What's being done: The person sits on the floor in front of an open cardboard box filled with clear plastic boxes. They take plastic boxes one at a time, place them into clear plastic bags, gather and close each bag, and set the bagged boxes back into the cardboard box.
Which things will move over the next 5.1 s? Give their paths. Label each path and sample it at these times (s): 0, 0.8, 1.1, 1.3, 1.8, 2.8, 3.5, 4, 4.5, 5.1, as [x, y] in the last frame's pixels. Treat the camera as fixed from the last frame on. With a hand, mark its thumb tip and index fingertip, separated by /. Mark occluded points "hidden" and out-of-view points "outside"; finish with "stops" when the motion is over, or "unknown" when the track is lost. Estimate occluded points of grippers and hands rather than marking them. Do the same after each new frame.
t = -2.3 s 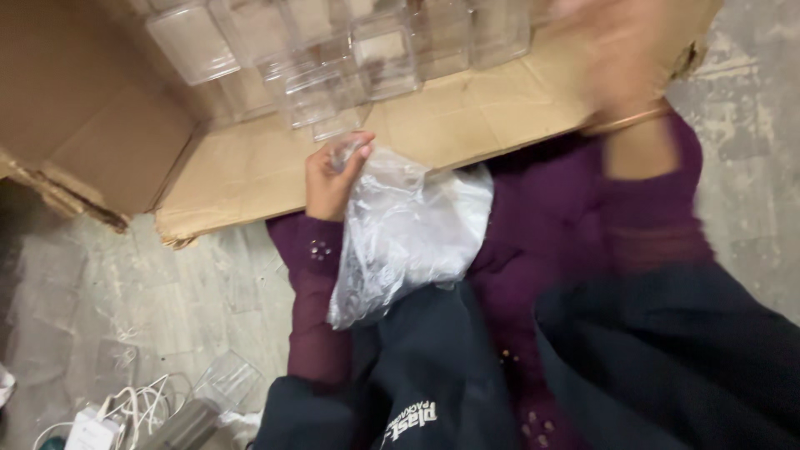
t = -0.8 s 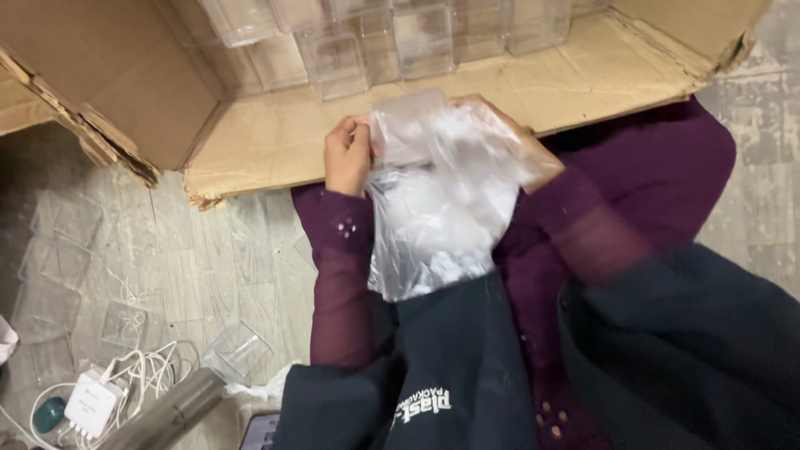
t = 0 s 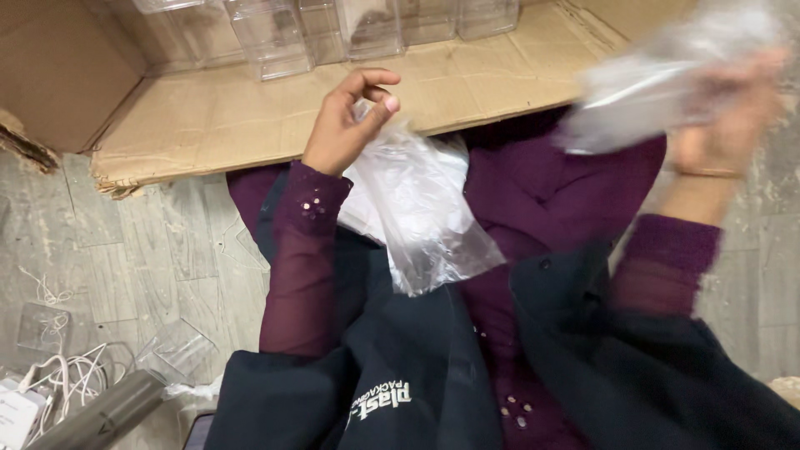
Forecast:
clear plastic bag: [428, 219] [449, 171] [447, 171] [433, 171] [431, 163] [450, 140] [408, 214] [704, 97] [643, 120] hidden
clear plastic box: hidden hidden hidden hidden hidden [433, 120] [416, 234] [696, 96] hidden hidden
left hand: [395, 103]/[394, 82] [414, 106]/[417, 81] [424, 101]/[427, 76] [405, 99]/[405, 75] [394, 107]/[397, 116] [377, 92]/[386, 95] [423, 84]/[417, 85] [410, 127]/[404, 115] [403, 125]/[399, 119] [396, 132]/[394, 112]
right hand: [748, 66]/[727, 72] [742, 13]/[746, 11] [477, 114]/[479, 78] [445, 85]/[443, 80] [439, 91]/[435, 94] [465, 86]/[457, 82] [453, 160]/[423, 173] [797, 90]/[756, 101] [626, 116]/[626, 133] [651, 66]/[650, 52]

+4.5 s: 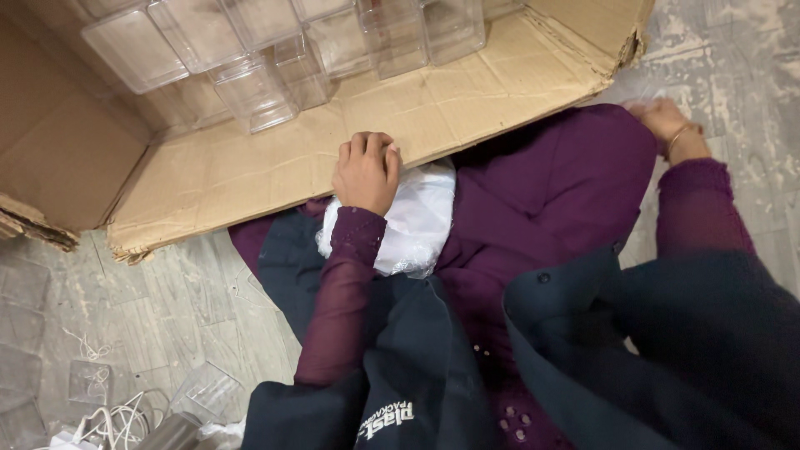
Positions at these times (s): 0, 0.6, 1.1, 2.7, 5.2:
large open cardboard box: [312, 100] [313, 104] [324, 94] [309, 95] [313, 117]
left hand: [392, 149]/[387, 143] [385, 157]/[380, 139] [292, 203]/[287, 163] [299, 130]/[309, 124] [283, 164]/[294, 155]
right hand: [624, 101]/[628, 118] [640, 49]/[638, 34] [497, 139]/[489, 100] [396, 162]/[392, 134] [575, 121]/outside

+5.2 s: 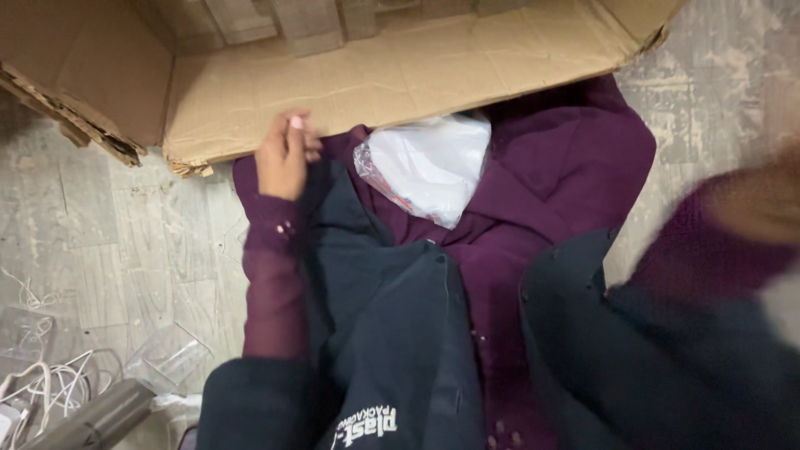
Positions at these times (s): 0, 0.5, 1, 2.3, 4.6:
packet of plastic bags: [425, 166] [428, 147] [370, 200] [351, 240] [362, 266]
left hand: [297, 119]/[307, 114] [336, 129]/[362, 137] [333, 217]/[335, 190] [263, 124]/[278, 115] [334, 152]/[347, 134]
right hand: [621, 100]/outside [446, 175]/[429, 160] [385, 298]/[355, 274] [349, 165]/[341, 166] [390, 25]/[380, 3]

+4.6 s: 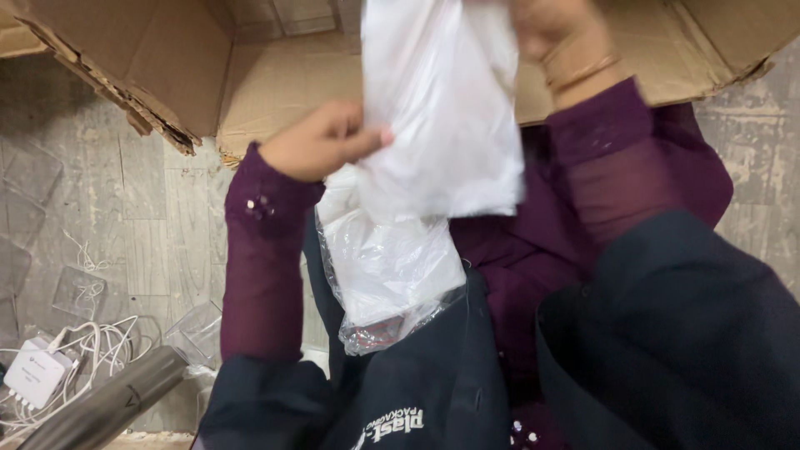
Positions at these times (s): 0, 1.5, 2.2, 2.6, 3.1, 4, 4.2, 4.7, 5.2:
bunch of thin plastic bags: [442, 112] [415, 155] [397, 130] [392, 119] [422, 176] [472, 194] [473, 194] [475, 178] [483, 177]
clear plastic box in bag: hidden hidden hidden [376, 45] [450, 151] [757, 119] [707, 159] hidden hidden
left hand: [385, 144]/[399, 126] [385, 66]/[381, 65] [367, 50]/[356, 58] [349, 39]/[344, 28] [395, 109]/[408, 108] [494, 94]/[500, 100] [489, 91]/[496, 100] [481, 76]/[497, 92] [485, 87]/[490, 86]
right hand: [458, 15]/outside [439, 73]/[440, 77] [421, 26]/[414, 25] [410, 36]/outside [475, 113]/[468, 105] outside [749, 141]/[740, 169] [798, 73]/[777, 72] [504, 113]/[504, 106]

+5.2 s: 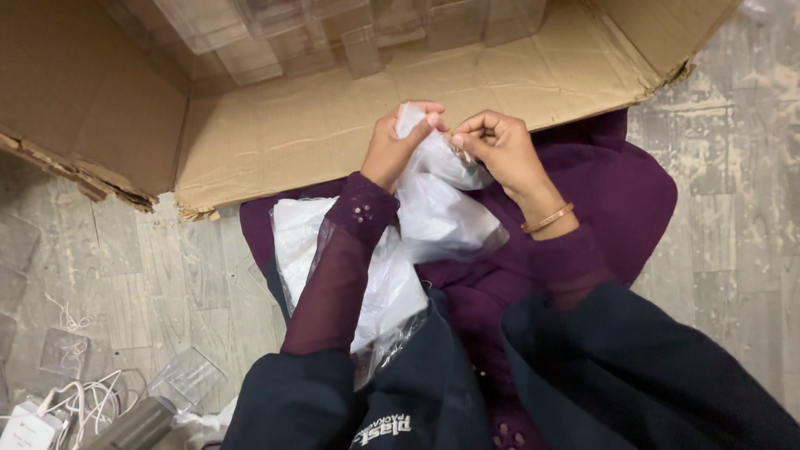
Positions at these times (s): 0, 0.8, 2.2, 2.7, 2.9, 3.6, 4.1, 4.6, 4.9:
bunch of thin plastic bags: [444, 200] [429, 181] [439, 225] [458, 231] [470, 227] [452, 184] [456, 177] stops
clear plastic box in bag: hidden hidden [453, 170] [446, 174] [417, 174] [689, 120] hidden hidden hidden
left hand: [431, 116]/[438, 113] [392, 104]/[402, 104] [418, 138]/[432, 139] [448, 141]/[443, 133] [462, 149]/[461, 133] [469, 97]/[480, 102] [471, 99]/[485, 93] [457, 103]/[460, 108] [439, 90]/[446, 102]
right hand: [455, 137]/[455, 130] [422, 88]/[416, 84] [476, 136]/[474, 142] [486, 149]/[466, 149] [494, 185]/[463, 138] [726, 116]/[717, 106] [753, 45]/[757, 39] [489, 119]/[488, 114] [498, 89]/[492, 100]

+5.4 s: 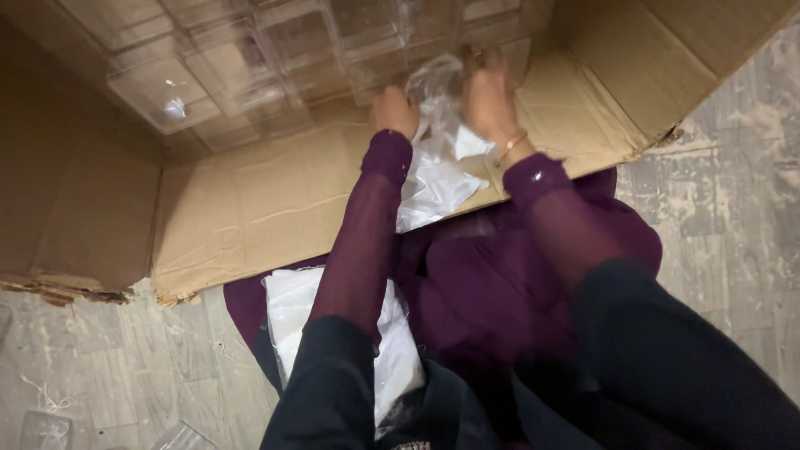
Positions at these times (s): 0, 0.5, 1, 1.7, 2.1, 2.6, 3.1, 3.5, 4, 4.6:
bunch of thin plastic bags: [435, 169] [445, 266] [460, 250] [472, 232] [477, 223] [473, 224] [432, 194] [474, 185] [470, 252] [484, 246]
clear plastic box in bag: [438, 90] [499, 220] [519, 222] [662, 140] [735, 87] [735, 87] [735, 87] [735, 87] [735, 87] hidden
clear plastic box in bag: hidden [489, 62] [489, 62] [489, 62] [489, 62] [489, 62] [489, 62] [508, 107] [550, 190] [699, 135]
left hand: [413, 90]/[404, 93] [451, 168]/[458, 163] [500, 143]/[492, 137] [494, 158]/[504, 148] [488, 145]/[500, 138] [470, 144]/[478, 147] [459, 88]/[447, 93] [459, 78]/[459, 69] [488, 155]/[486, 152] [500, 153]/[508, 158]
right hand: [467, 79]/[465, 44] [542, 184]/[538, 172] [555, 194]/[510, 187] [708, 147]/[732, 150] [531, 173]/[534, 141] [506, 149]/[499, 146] [527, 71]/[525, 69] [550, 83]/[542, 65] [576, 189]/[546, 177] [785, 136]/[765, 129]

